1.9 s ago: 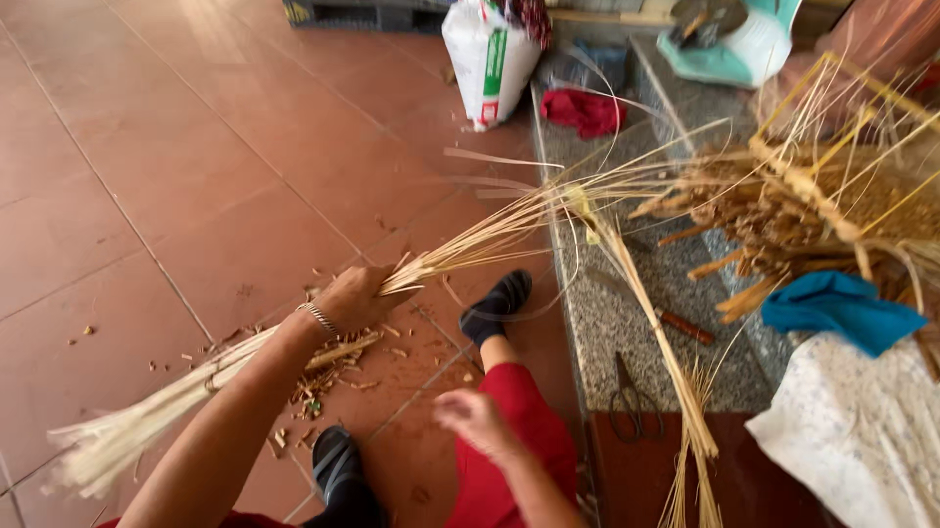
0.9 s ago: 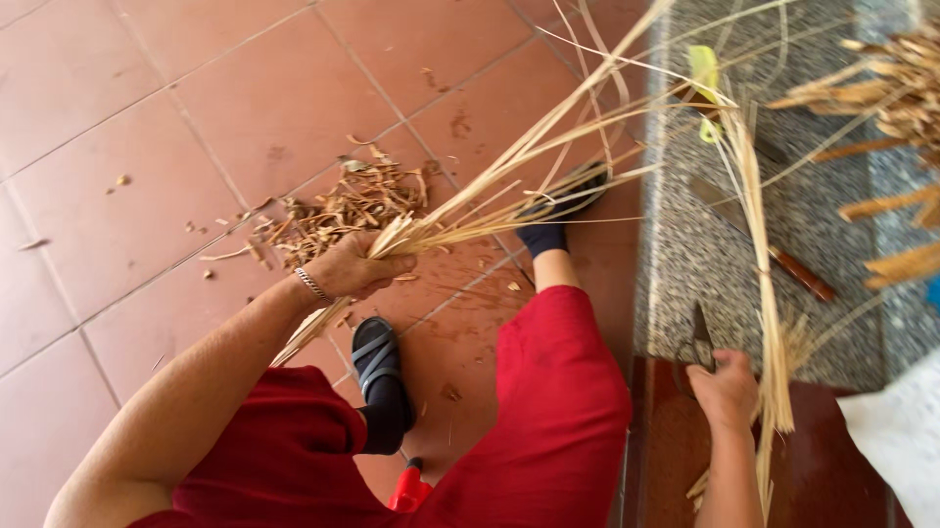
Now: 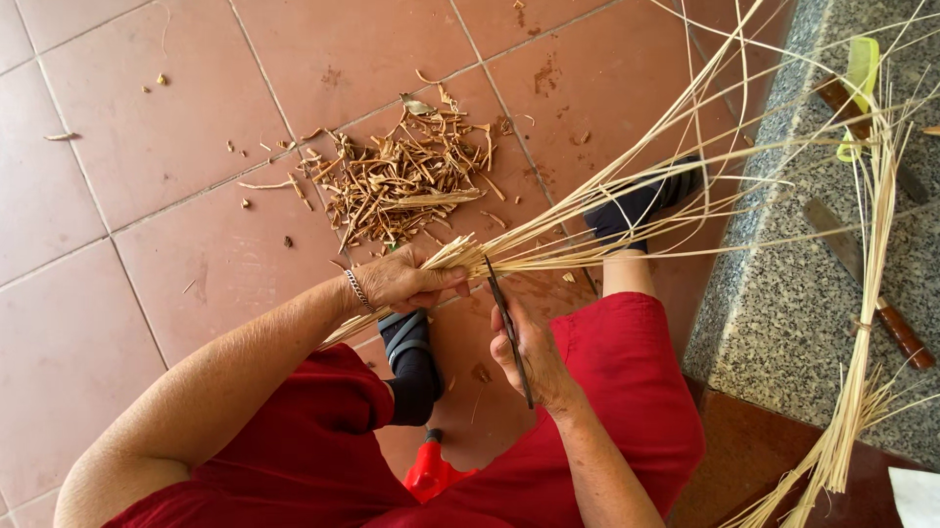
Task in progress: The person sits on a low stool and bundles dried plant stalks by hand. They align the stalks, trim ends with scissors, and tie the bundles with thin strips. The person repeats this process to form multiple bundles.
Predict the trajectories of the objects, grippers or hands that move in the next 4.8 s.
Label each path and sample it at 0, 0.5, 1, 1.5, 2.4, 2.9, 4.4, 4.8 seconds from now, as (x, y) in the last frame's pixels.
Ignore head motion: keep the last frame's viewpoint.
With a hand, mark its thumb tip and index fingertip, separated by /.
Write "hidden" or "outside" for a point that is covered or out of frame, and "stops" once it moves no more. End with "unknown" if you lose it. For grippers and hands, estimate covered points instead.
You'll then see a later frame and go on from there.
black metal scissors: (507, 326) (509, 325) (510, 324) (511, 327) (510, 329) (516, 329) outside outside
thick tied bundle of pale stalks: (419, 276) (425, 276) (425, 284) (429, 289) (433, 299) (438, 298) (346, 265) (463, 235)
left hand: (461, 272)/(461, 298) (464, 275)/(465, 304) (467, 283)/(476, 287) (468, 290)/(474, 299) (467, 300)/(468, 310) (468, 307)/(471, 300) outside (432, 330)/(430, 269)
right hand: (495, 340)/(494, 285) (485, 320)/(493, 314) (493, 310)/(492, 293) (499, 312)/(493, 318) (499, 314)/(491, 308) (499, 311)/(494, 323) (427, 374)/(428, 345) (470, 367)/(443, 379)

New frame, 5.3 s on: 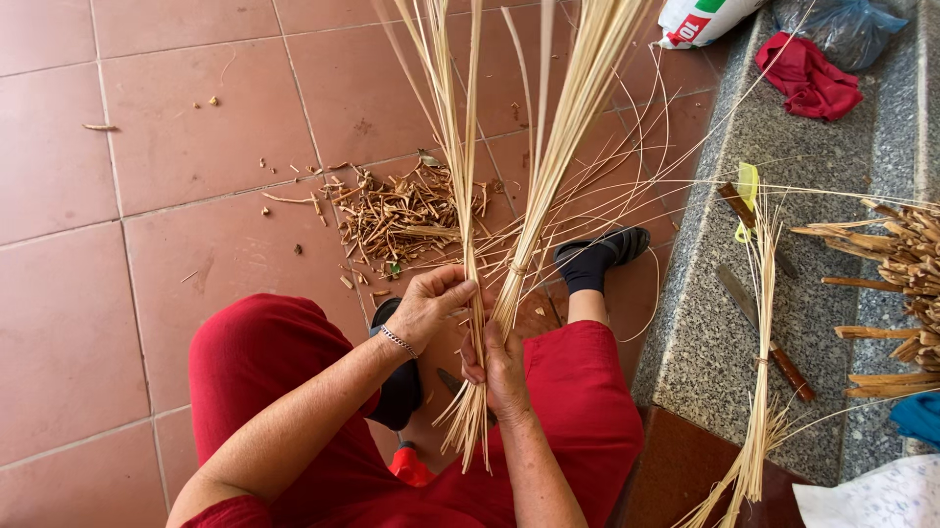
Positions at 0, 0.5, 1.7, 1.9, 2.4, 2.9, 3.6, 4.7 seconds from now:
thick tied bundle of pale stalks: (530, 227) (557, 234) (535, 237) (530, 243) (551, 249) (555, 246) (566, 258) (704, 282)
thin tied bundle of pale stalks: (467, 235) (494, 241) (467, 256) (455, 257) (452, 249) (446, 250) (446, 261) (395, 221)
left hand: (470, 285)/(480, 282) (479, 283)/(487, 269) (469, 286)/(472, 271) (460, 280)/(464, 268) (464, 272)/(466, 270) (459, 283)/(462, 276) (454, 272)/(460, 268) (394, 196)/(392, 188)
right hand: (498, 319)/(469, 331) (503, 326)/(483, 341) (490, 343)/(472, 344) (490, 343)/(475, 332) (490, 343)/(484, 331) (494, 345)/(490, 338) (505, 338)/(494, 336) (678, 315)/(652, 312)

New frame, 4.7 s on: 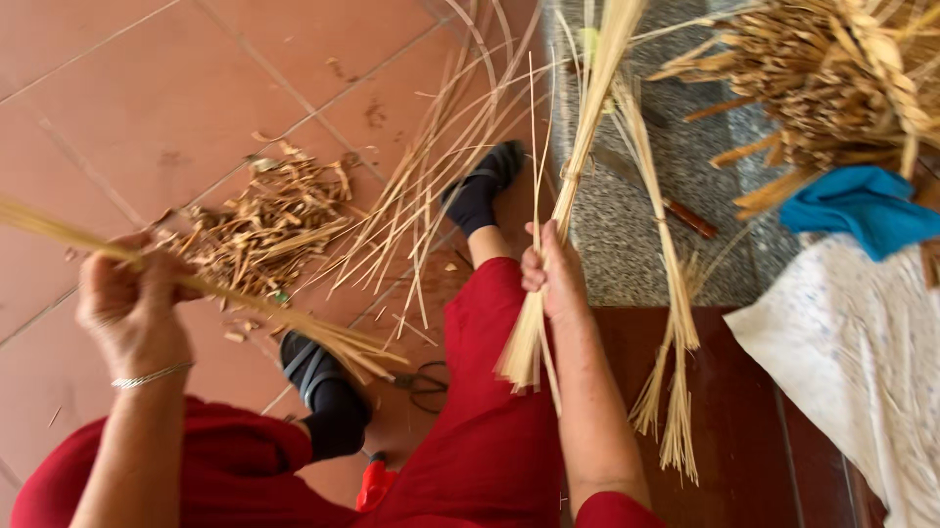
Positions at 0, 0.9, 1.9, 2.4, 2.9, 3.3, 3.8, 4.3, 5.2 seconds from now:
thick tied bundle of pale stalks: (573, 176) (652, 260) (659, 252) stops
thin tied bundle of pale stalks: (184, 279) (231, 209) (365, 166) (384, 165) (371, 169) (373, 176) (375, 176) (389, 193) (292, 152)
bunch of long loose pale strips: (429, 169) (429, 169) (429, 169) (440, 162) (431, 182) (429, 188) (426, 188) (441, 200) (483, 211)
left hand: (163, 252)/(154, 245) (242, 198)/(234, 178) (376, 175)/(373, 180) (387, 183)/(380, 186) (396, 192)/(390, 193) (391, 191)/(390, 193) (386, 184)/(382, 184) (406, 204)/(406, 209) (333, 177)/(332, 183)
right hand: (551, 226)/(530, 232) (626, 278)/(655, 269) (418, 203)/(436, 206) (414, 191)/(427, 198) (415, 196)/(419, 200) (412, 198)/(417, 204) (406, 200)/(410, 204) (405, 199)/(406, 205) (479, 221)/(469, 214)

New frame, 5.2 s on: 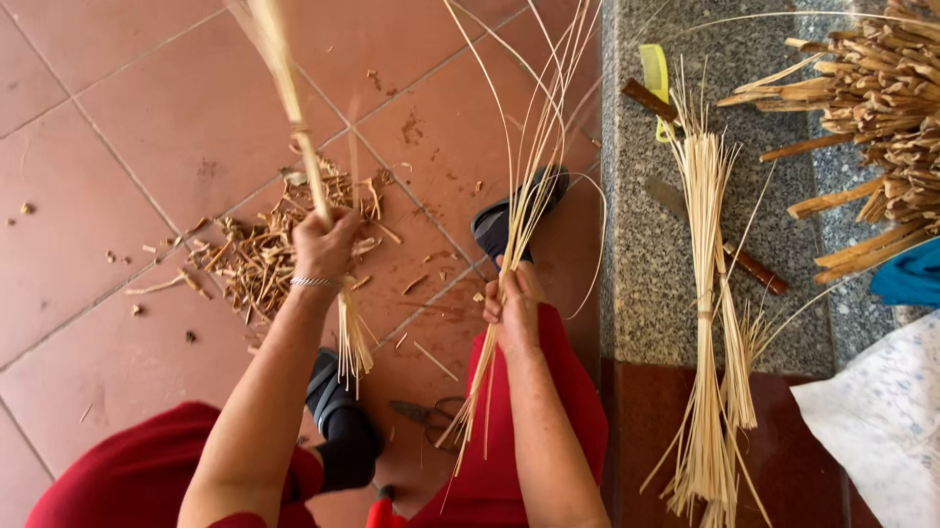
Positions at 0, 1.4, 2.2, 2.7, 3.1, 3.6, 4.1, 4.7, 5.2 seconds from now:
thin tied bundle of pale stalks: (314, 183) (405, 303) (469, 293) (466, 268) (451, 257) (433, 247) (365, 251) (333, 284) (312, 304)
bunch of long loose pale strips: (517, 242) (473, 285) hidden hidden hidden hidden hidden hidden hidden
left hand: (355, 211)/(354, 216) (422, 307)/(423, 310) (454, 358)/(455, 355) (469, 313)/(465, 292) (471, 303)/(459, 244) (465, 295)/(458, 261) (380, 242)/(403, 259) (347, 264)/(382, 275) (322, 288)/(356, 291)
right hand: (509, 264)/(499, 254) (471, 258)/(463, 245) (471, 251)/(463, 247) (425, 268)/(425, 250) (415, 281)/(417, 263) (413, 259)/(410, 251) (447, 271)/(441, 240) (494, 452)/(496, 426) (485, 428)/(478, 419)

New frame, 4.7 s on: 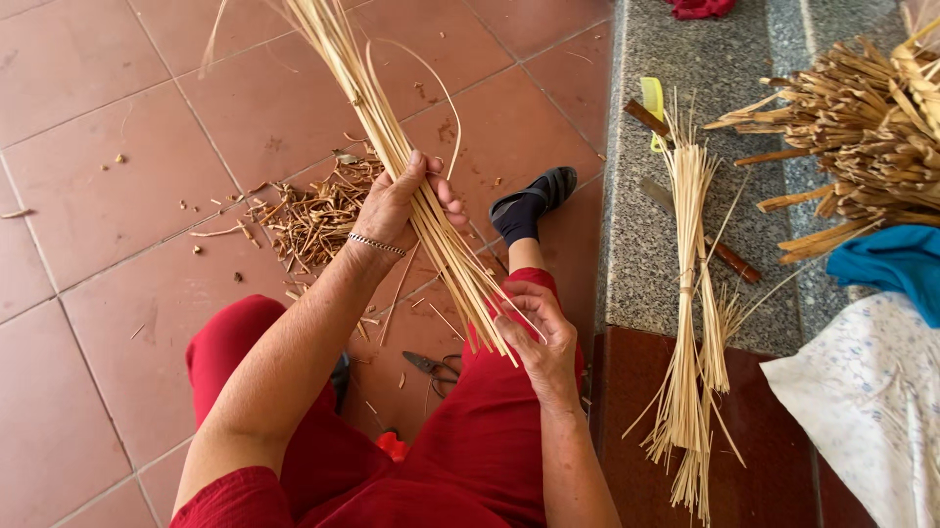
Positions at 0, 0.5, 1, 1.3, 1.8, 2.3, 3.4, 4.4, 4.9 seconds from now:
thin tied bundle of pale stalks: (401, 169) (378, 196) (350, 201) (355, 202) (344, 209) (347, 207) (362, 208) stops
left hand: (414, 154)/(436, 169) (387, 184)/(410, 191) (360, 184)/(377, 189) (373, 189)/(385, 193) (359, 189)/(365, 189) (363, 191)/(367, 181) (381, 201)/(387, 192) stops
right hand: (504, 314)/(507, 300) (496, 313)/(492, 305) (553, 298)/(534, 277) (535, 285)/(502, 244) (510, 321)/(504, 310) (493, 326)/(511, 309) (465, 307)/(475, 300) (527, 306)/(513, 304) (476, 313)/(477, 304)

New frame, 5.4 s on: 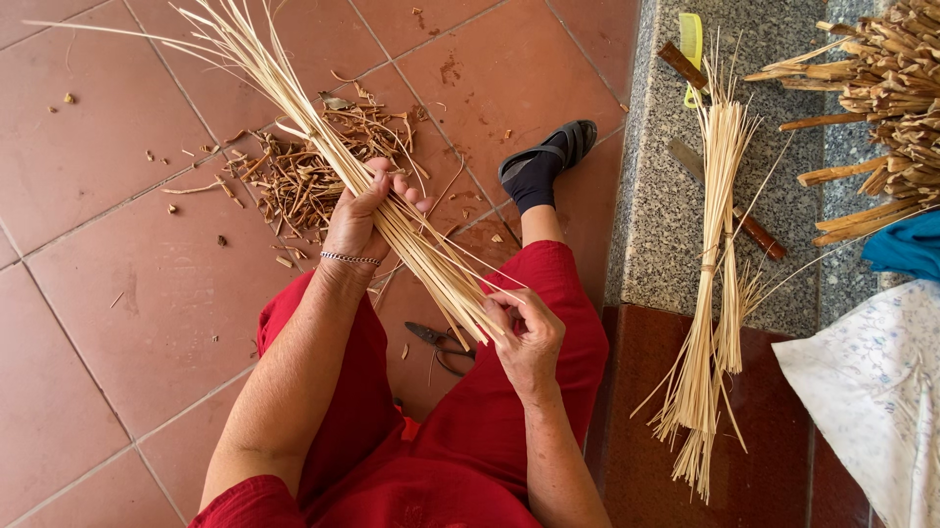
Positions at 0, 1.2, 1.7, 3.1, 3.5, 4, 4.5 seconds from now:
left hand: (381, 172)/(385, 163) (387, 177)/(387, 169) (372, 169)/(374, 163) (387, 175)/(388, 161) (381, 168)/(384, 159) (385, 170)/(388, 164) (358, 166)/(369, 157)
right hand: (492, 301)/(493, 302) (484, 296)/(486, 303) (592, 315)/(583, 301) (583, 301)/(552, 273) (581, 308)/(556, 252) (559, 300)/(547, 248) (508, 312)/(514, 304)

